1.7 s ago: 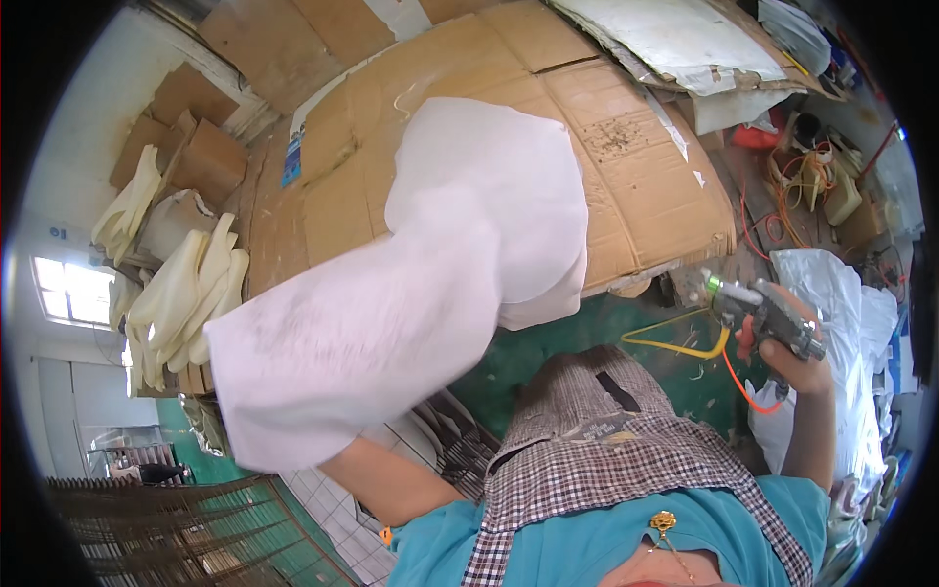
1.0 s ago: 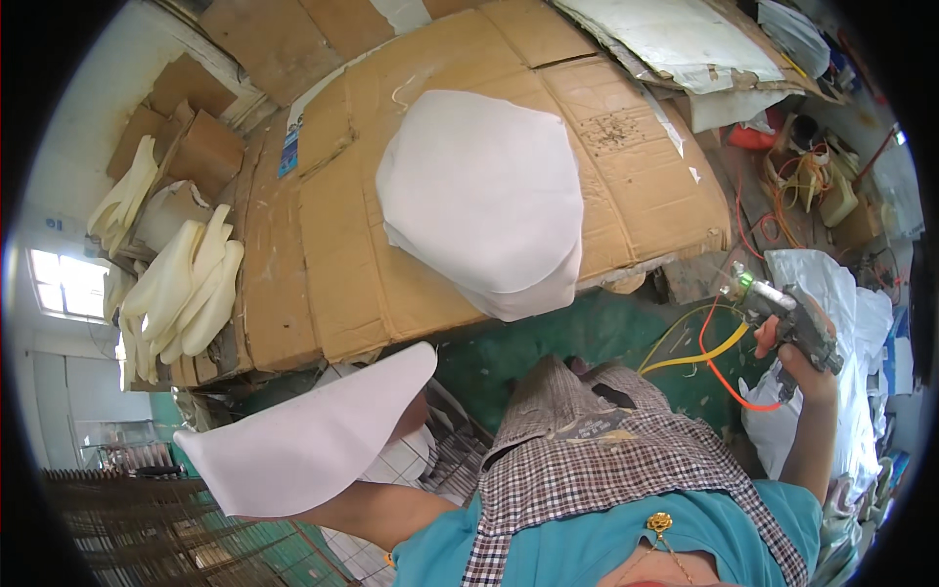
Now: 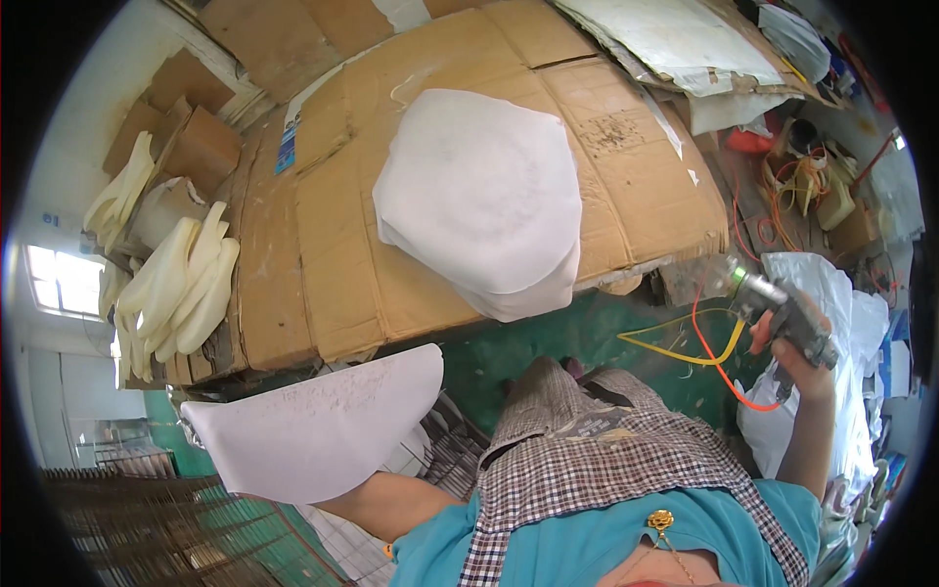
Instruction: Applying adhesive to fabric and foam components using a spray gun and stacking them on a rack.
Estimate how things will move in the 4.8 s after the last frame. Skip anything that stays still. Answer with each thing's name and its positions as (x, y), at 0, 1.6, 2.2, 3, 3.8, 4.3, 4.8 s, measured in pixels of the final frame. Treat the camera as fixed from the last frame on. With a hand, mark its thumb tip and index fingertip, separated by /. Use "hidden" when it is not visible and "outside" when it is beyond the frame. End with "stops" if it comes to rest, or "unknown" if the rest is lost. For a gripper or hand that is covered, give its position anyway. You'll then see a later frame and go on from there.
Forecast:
metal spray gun: (785, 311) (732, 199) (614, 155) stops
white fabric piece: hidden (329, 412) (383, 435) (299, 470) (293, 484) stops
white fabric piece: (478, 191) (478, 191) (478, 191) (478, 191) (446, 193) (464, 247) (326, 399)
right hand: (778, 349)/(772, 302) (719, 216)/(716, 215) (422, 323)/(417, 356) (274, 407)/(274, 401) (482, 256)/(488, 251) (500, 146)/(510, 129) (293, 298)/(297, 298)

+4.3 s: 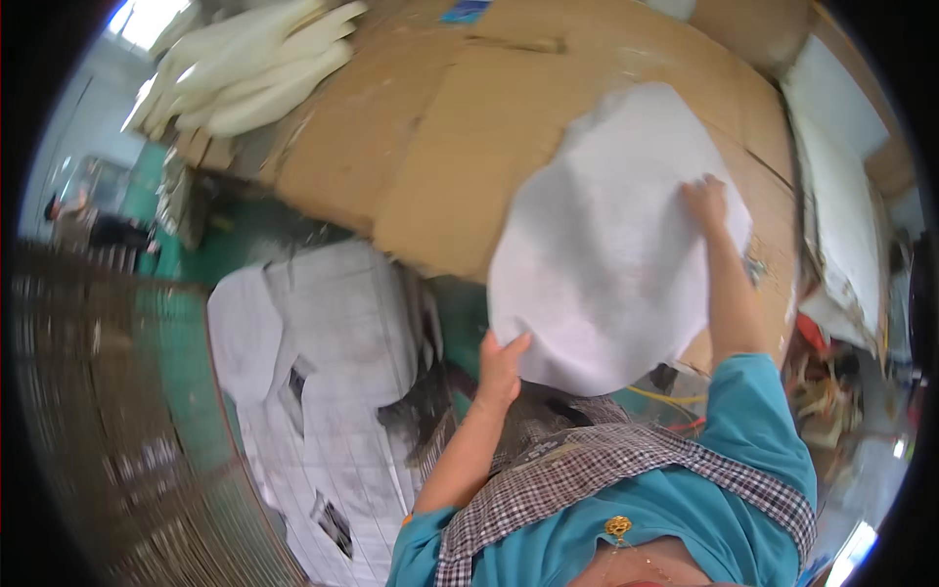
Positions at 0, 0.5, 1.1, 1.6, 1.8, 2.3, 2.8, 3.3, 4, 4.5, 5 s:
metal spray gun: (754, 270) (754, 270) (744, 277) (737, 282) (733, 281) (782, 377) (768, 447) (758, 506) (803, 477) (792, 493) (792, 490)
white fabric piece: (610, 257) (364, 310) (335, 317) stops
white fabric piece: hidden (655, 209) (655, 209) (655, 209) (655, 209) (655, 209) (655, 209) (655, 209) (658, 220) (653, 215) (672, 225)
left hand: (529, 339)/(519, 316) (357, 412)/(346, 392) (367, 390)/(362, 385) (432, 340)/(416, 326) (578, 310)/(579, 276) (625, 317)/(632, 287) (455, 323)/(453, 317) (452, 348)/(452, 344) (593, 284)/(577, 268) (586, 282)/(569, 278) (604, 298)/(582, 306)
right hand: (683, 186)/(698, 180) (398, 165)/(403, 168) (335, 218)/(339, 217) (725, 312)/(735, 293) (724, 317)/(739, 296) (762, 396)/(769, 376) (757, 472)/(784, 431) (737, 530)/(766, 497) (791, 500)/(793, 487) (784, 517)/(803, 483) (787, 509)/(805, 473)

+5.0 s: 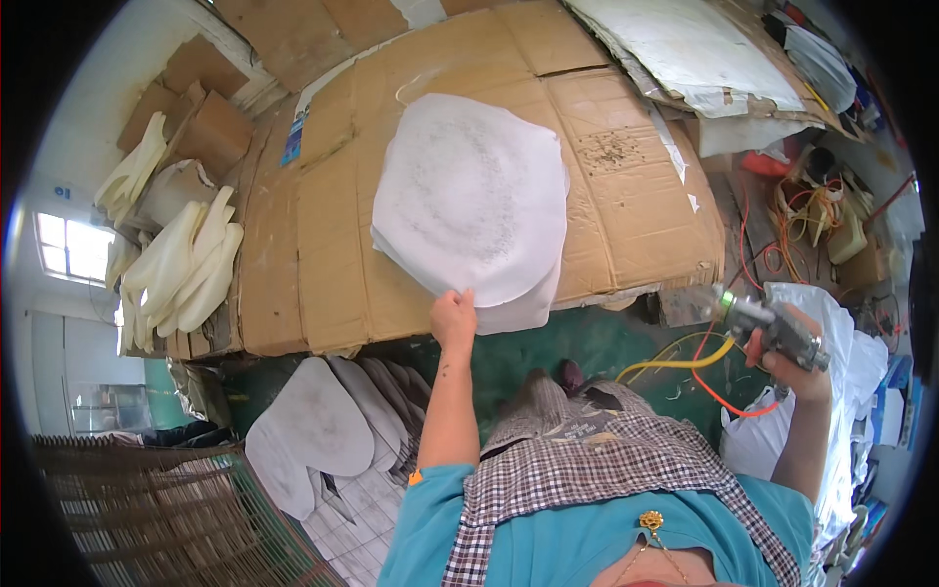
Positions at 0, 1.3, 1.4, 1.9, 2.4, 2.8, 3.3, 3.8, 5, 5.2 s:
metal spray gun: (772, 329) (783, 299) (767, 321) (753, 401) (740, 422) (738, 414) (729, 436) (751, 383) (550, 206) (550, 206)
white fabric piece: (471, 200) (377, 264) (332, 340) (292, 423) (306, 419) (310, 416) (315, 417) (316, 410) (374, 411) (423, 424)
left hand: (468, 291)/(458, 309) (295, 314)/(292, 283) (259, 362)/(256, 329) (210, 448)/(205, 411) (220, 455)/(203, 414) (231, 457)/(219, 413) (229, 455)/(217, 407) (231, 455)/(221, 403) (244, 503)/(238, 474) (313, 547)/(305, 523)
right hand: (768, 356)/(765, 300) (777, 345)/(765, 284) (764, 358)/(754, 298) (770, 390)/(772, 327) (752, 411)/(754, 343) (755, 405)/(755, 352) (748, 432)/(749, 366) (759, 377)/(762, 324) (512, 273)/(510, 301) (451, 296)/(440, 302)

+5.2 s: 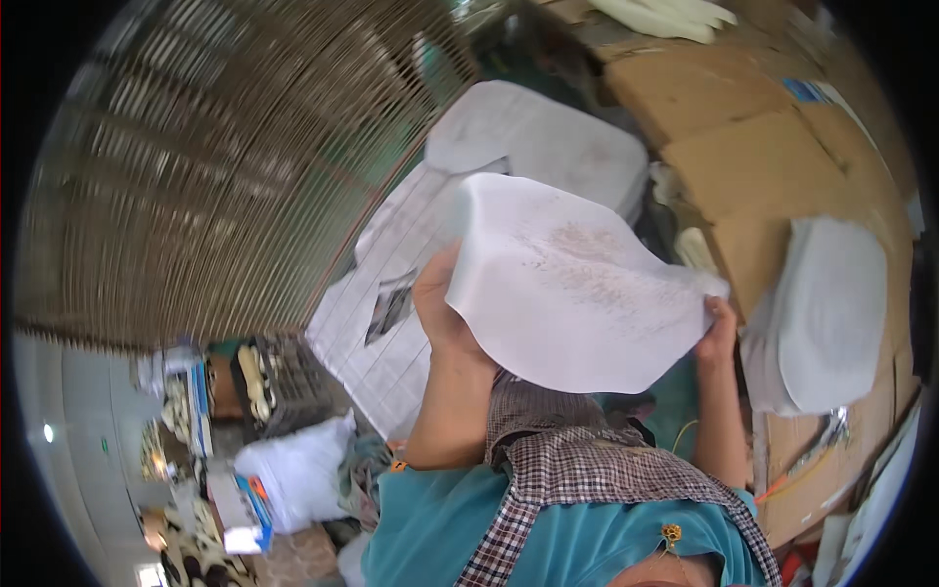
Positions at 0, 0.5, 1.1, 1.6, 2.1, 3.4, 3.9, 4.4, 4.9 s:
metal spray gun: (833, 430) (833, 430) (833, 430) (833, 430) (833, 430) (833, 430) (833, 430) (809, 430) hidden
white fabric piece: (572, 286) (462, 252) (317, 330) (317, 330) (317, 330) (317, 330) (317, 330) hidden hidden
white fabric piece: (832, 313) (832, 313) (832, 313) (814, 308) (715, 341) (407, 375) (407, 375) (407, 375) hidden
left hand: (455, 245)/(485, 226) (328, 318)/(322, 307) (393, 318)/(387, 312) (678, 327)/(679, 308) (649, 343)/(652, 321) (344, 434)/(342, 437) (364, 358)/(354, 353) (615, 310)/(623, 293) (673, 295)/(682, 276)
right hand: (710, 297)/(697, 283) (544, 219)/(540, 219) (666, 285)/(673, 272) (745, 312)/(747, 318) (811, 314)/(817, 313) (434, 344)/(436, 348) (611, 367)/(614, 367) (761, 412)/(789, 411) (761, 504)/(792, 486)

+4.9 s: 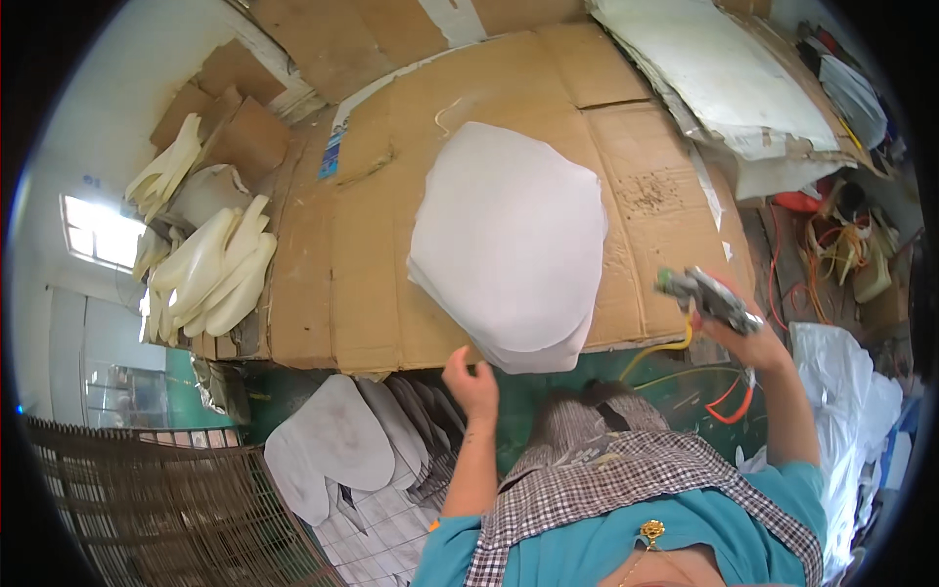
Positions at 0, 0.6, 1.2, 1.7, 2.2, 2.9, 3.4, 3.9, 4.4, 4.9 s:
metal spray gun: (710, 298) (733, 427) (735, 445) (771, 446) (774, 362) (770, 367) (770, 400) (764, 428) (767, 439) (772, 432)
white fabric piece: (508, 238) (508, 238) (508, 238) (508, 238) (505, 240) (502, 233) (462, 296) (331, 463) (338, 434) (351, 435)
left hand: (480, 365)/(465, 351) (461, 453)/(464, 452) (466, 406)/(463, 400) (474, 345)/(468, 339) (494, 322)/(485, 326) (484, 317)/(473, 318) (370, 344)/(380, 311) (250, 474)/(243, 443) (242, 476)/(232, 457) (247, 481)/(238, 460)
right hand: (703, 327)/(699, 273) (723, 442)/(730, 381) (727, 470)/(740, 408) (760, 474)/(779, 408) (757, 395)/(763, 351) (760, 401)/(761, 338) (761, 426)/(766, 367) (753, 455)/(764, 392) (754, 476)/(769, 411) (754, 467)/(766, 412)

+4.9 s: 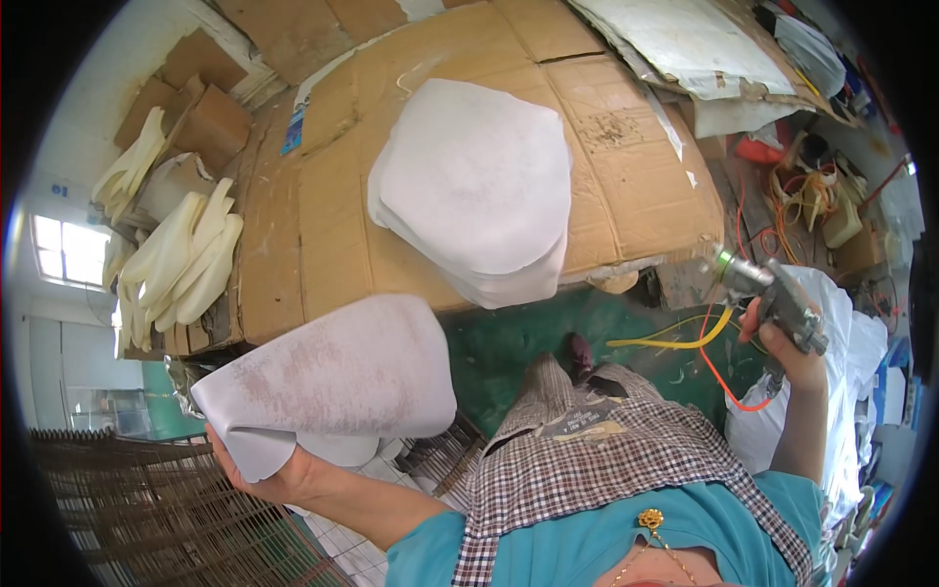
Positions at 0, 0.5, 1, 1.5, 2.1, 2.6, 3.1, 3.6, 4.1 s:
metal spray gun: (773, 295) (750, 312) (777, 262) (724, 173) (606, 171) stops
white fabric piece: (330, 376) (328, 401) (329, 387) (339, 383) (386, 461) (405, 513) (351, 541) stops
left hand: (218, 431)/(208, 412) (225, 437)/(210, 419) (231, 421)/(214, 408) (226, 421)/(220, 396) (310, 582)/(289, 565) outside outside (403, 433)/(400, 427) (490, 296)/(476, 288)
right hand: (766, 330)/(761, 279) (744, 351)/(737, 284) (769, 284)/(765, 267) (715, 194)/(710, 164) (433, 320)/(417, 326) (332, 451)/(318, 445) (340, 492)/(337, 485) (459, 262)/(455, 252) (451, 270)/(459, 265)

